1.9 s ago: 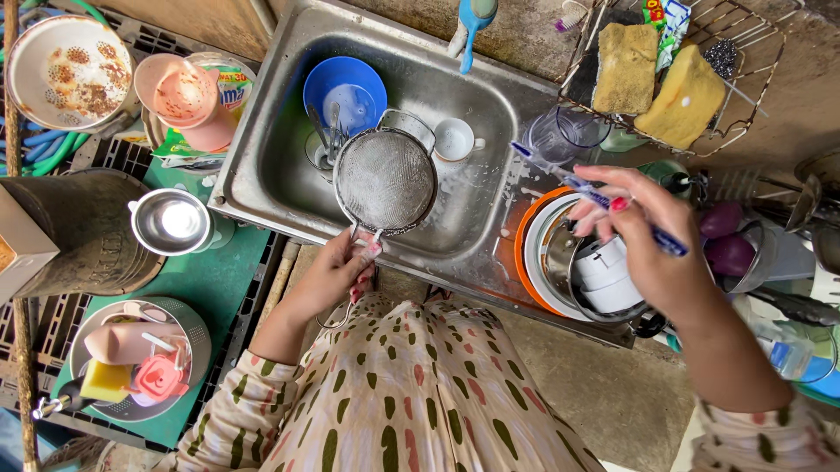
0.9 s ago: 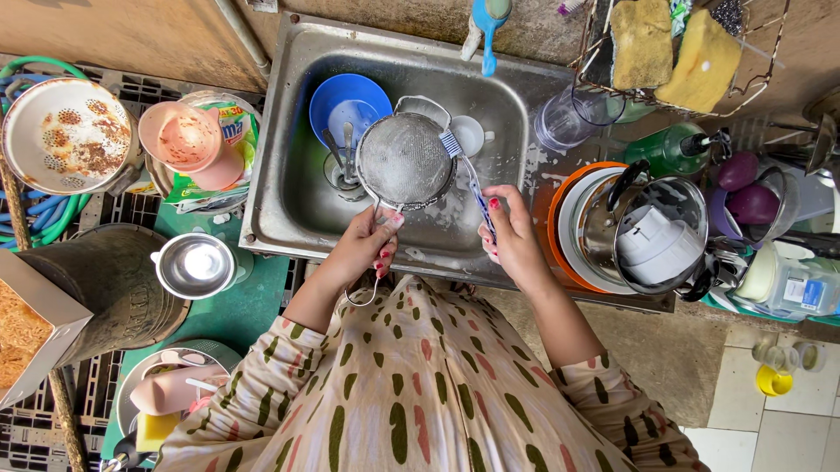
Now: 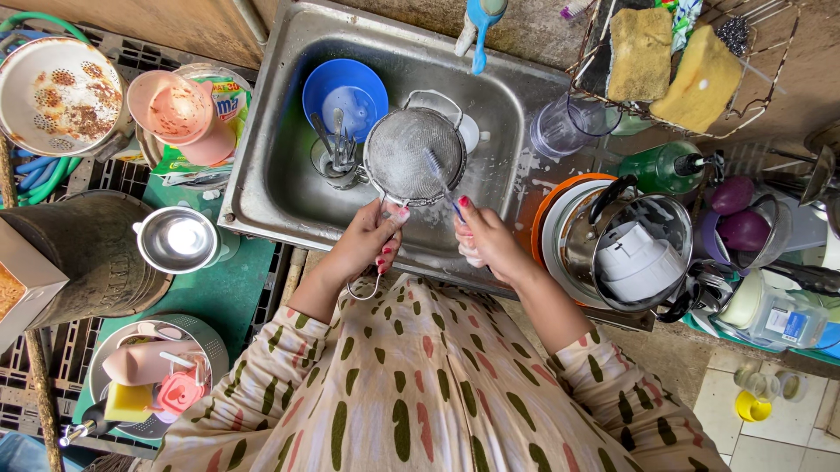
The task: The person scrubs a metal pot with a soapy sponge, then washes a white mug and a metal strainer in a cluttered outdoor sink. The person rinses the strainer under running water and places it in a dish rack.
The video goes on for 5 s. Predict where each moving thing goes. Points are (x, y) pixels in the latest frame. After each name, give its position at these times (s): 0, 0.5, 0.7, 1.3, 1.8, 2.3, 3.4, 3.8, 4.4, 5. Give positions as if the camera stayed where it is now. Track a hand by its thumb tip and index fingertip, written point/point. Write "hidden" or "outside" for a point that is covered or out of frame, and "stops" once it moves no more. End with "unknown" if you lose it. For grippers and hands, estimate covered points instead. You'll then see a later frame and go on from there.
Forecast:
metal mesh strainer: (413, 156) (415, 160) (420, 154) (415, 151) (423, 157) (445, 163) (440, 163) (435, 159) (426, 167) (435, 155)
blue and white toothbrush: (451, 199) (437, 218) (425, 221) (447, 214) (453, 219) (471, 180) (461, 178) (471, 185) (481, 184) (483, 172)
left hand: (402, 219)/(403, 215) (407, 215)/(405, 215) (408, 213)/(408, 213) (415, 215)/(404, 213) (413, 220)/(405, 219) (428, 227)/(419, 217) (414, 228)/(408, 212) (415, 227)/(405, 220) (413, 232)/(404, 226) (421, 220)/(415, 217)
right hand: (467, 202)/(470, 234) (447, 214)/(457, 247) (436, 220)/(444, 252) (452, 222)/(456, 221) (455, 222)/(458, 224) (474, 184)/(480, 204) (467, 179)/(479, 213) (478, 193)/(485, 224) (488, 187)/(489, 218) (494, 179)/(493, 216)

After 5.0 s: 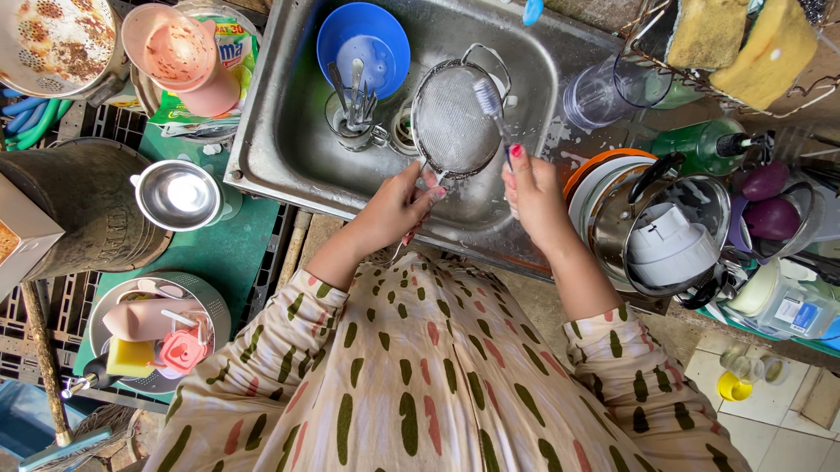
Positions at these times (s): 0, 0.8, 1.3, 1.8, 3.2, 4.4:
metal mesh strainer: (457, 121) (447, 121) (445, 131) (448, 138) (438, 140) (452, 150)
blue and white toothbrush: (507, 142) (486, 161) (507, 148) (496, 150) (508, 150) (515, 142)
left hand: (439, 192)/(432, 189) (438, 196)/(429, 190) (429, 205)/(421, 198) (431, 214)/(424, 207) (414, 212)/(403, 206) (411, 212)/(405, 199)
right hand: (518, 150)/(514, 191) (495, 169)/(498, 185) (520, 154)/(519, 196) (502, 156)/(506, 197) (509, 160)/(512, 201) (515, 159)/(519, 200)

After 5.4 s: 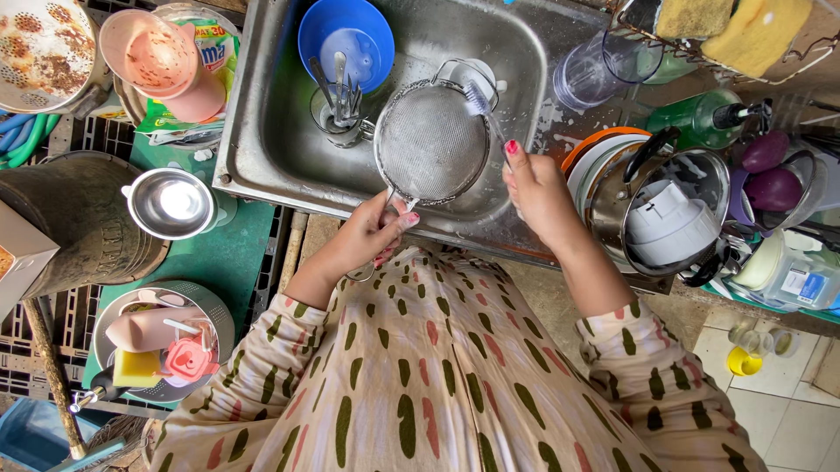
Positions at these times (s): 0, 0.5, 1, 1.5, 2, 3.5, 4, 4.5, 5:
metal mesh strainer: (430, 143) (423, 144) (421, 131) (420, 134) (429, 142) (419, 125) (417, 126) (414, 119) (408, 101)
blue and white toothbrush: (501, 139) (493, 152) (506, 138) (510, 159) (498, 171) (524, 167) (524, 177) (530, 179) (566, 158)
left hand: (414, 220)/(404, 219) (403, 217)/(395, 216) (399, 212)/(394, 211) (399, 211)/(390, 213) (412, 216)/(402, 213) (394, 194)/(372, 188) (374, 193)/(358, 183) (374, 199)/(360, 187) (384, 177)/(369, 174)
right hand: (506, 154)/(511, 196) (505, 163)/(507, 205) (524, 143)/(524, 190) (522, 158)/(524, 205) (508, 169)/(510, 212) (536, 174)/(532, 213) (535, 189)/(529, 226) (530, 197)/(521, 211) (555, 183)/(550, 187)

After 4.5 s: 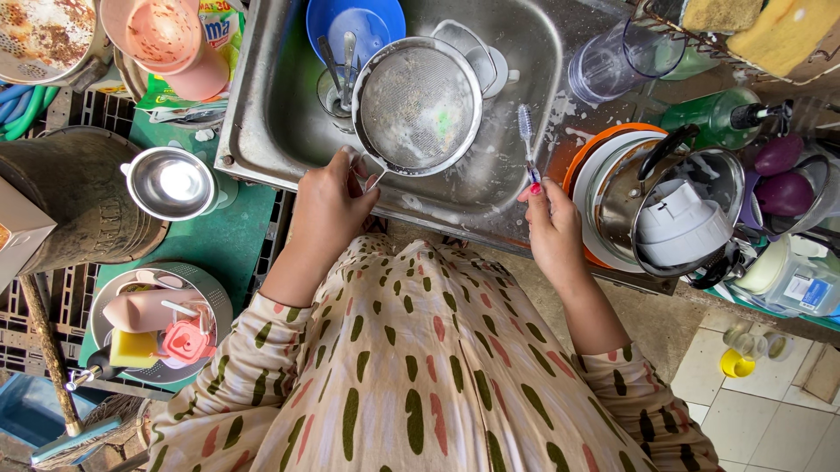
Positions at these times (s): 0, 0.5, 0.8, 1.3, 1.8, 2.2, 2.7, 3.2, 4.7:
metal mesh strainer: (416, 106) (410, 88) (408, 62) (400, 57) (412, 76) (419, 69) (441, 22) (438, 22) (452, 33)
blue and white toothbrush: (533, 170) (567, 150) (772, 67) outside outside outside hidden hidden outside
left hand: (374, 189)/(359, 176) (384, 166)/(368, 163) (383, 136)/(377, 153) (406, 137)/(401, 144) (415, 145)/(400, 138) (417, 138)/(404, 130) (439, 109)/(424, 107) (427, 103)/(413, 100) (433, 110)/(419, 109)
right hand: (533, 189)/(523, 203) (560, 174)/(554, 179) (767, 54)/(772, 53) outside outside outside outside outside (485, 26)/(486, 15)

